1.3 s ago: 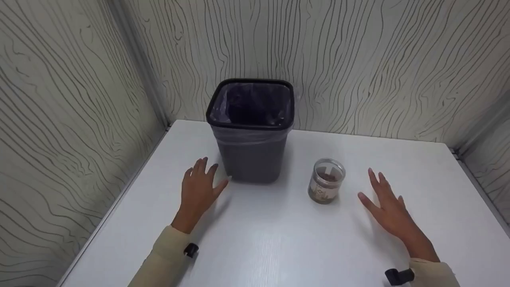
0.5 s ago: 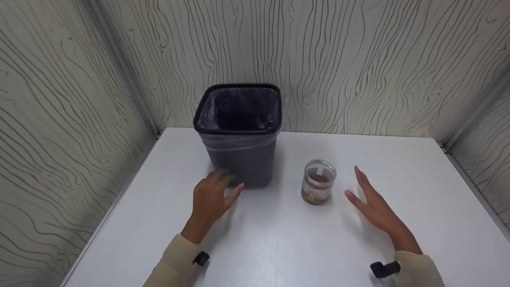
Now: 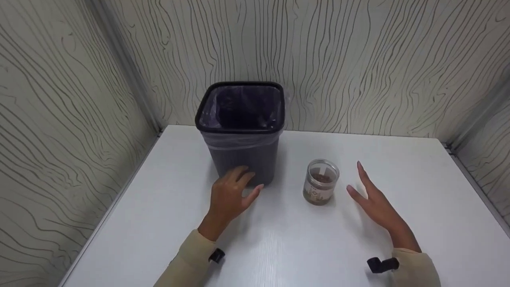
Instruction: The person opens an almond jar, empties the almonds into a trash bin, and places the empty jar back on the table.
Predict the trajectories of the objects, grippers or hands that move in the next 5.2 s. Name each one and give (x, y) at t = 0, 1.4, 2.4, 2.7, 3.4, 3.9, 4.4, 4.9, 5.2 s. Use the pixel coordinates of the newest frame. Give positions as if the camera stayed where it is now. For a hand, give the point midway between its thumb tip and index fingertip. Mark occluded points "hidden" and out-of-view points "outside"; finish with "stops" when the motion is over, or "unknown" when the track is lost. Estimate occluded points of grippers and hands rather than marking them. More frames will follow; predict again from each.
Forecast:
clear almond jar with label: (320, 184) (320, 184) (320, 184) (320, 184) (320, 185) (318, 185) (315, 187) (310, 189) (308, 190)
transparent jar lid: (323, 171) (323, 171) (323, 171) (323, 171) (323, 171) (321, 173) (317, 175) (311, 177) (309, 178)
left hand: (264, 187) (304, 177) (317, 180) (316, 180) (316, 184) stops
right hand: (359, 181) (343, 185) (336, 187) (336, 187) (332, 187) (331, 188) (330, 190) (326, 193) (323, 193)

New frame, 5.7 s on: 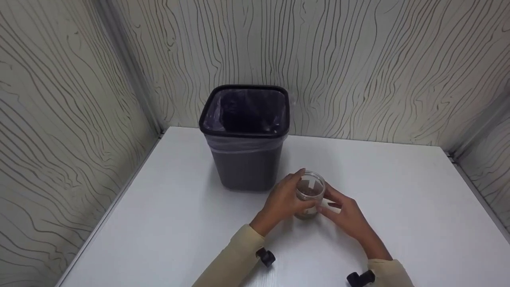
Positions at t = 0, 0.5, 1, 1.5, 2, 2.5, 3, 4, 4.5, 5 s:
transparent jar lid: (309, 184) (309, 181) (307, 176) (303, 172) (303, 170) (304, 169) stops
left hand: (317, 192) (316, 187) (314, 183) (310, 178) (309, 176) (310, 175) (310, 175) (312, 175) stops

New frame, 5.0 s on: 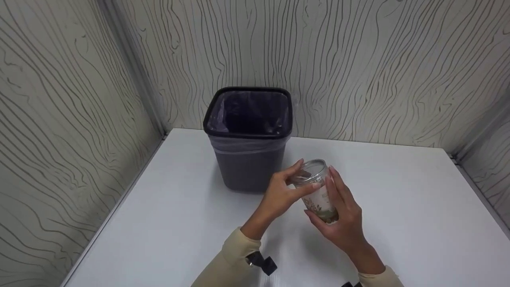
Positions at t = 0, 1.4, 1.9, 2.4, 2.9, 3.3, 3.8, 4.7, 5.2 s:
transparent jar lid: (310, 171) (317, 172) (320, 175) (321, 176) (320, 176) (321, 177) (322, 177) (318, 180) (317, 179)
left hand: (316, 178) (321, 180) (324, 185) (324, 185) (323, 185) (324, 185) (324, 186) (328, 194) (327, 192)
right hand: (322, 201) (332, 200) (334, 199) (334, 198) (332, 198) (331, 198) (334, 198) (330, 199) (331, 201)

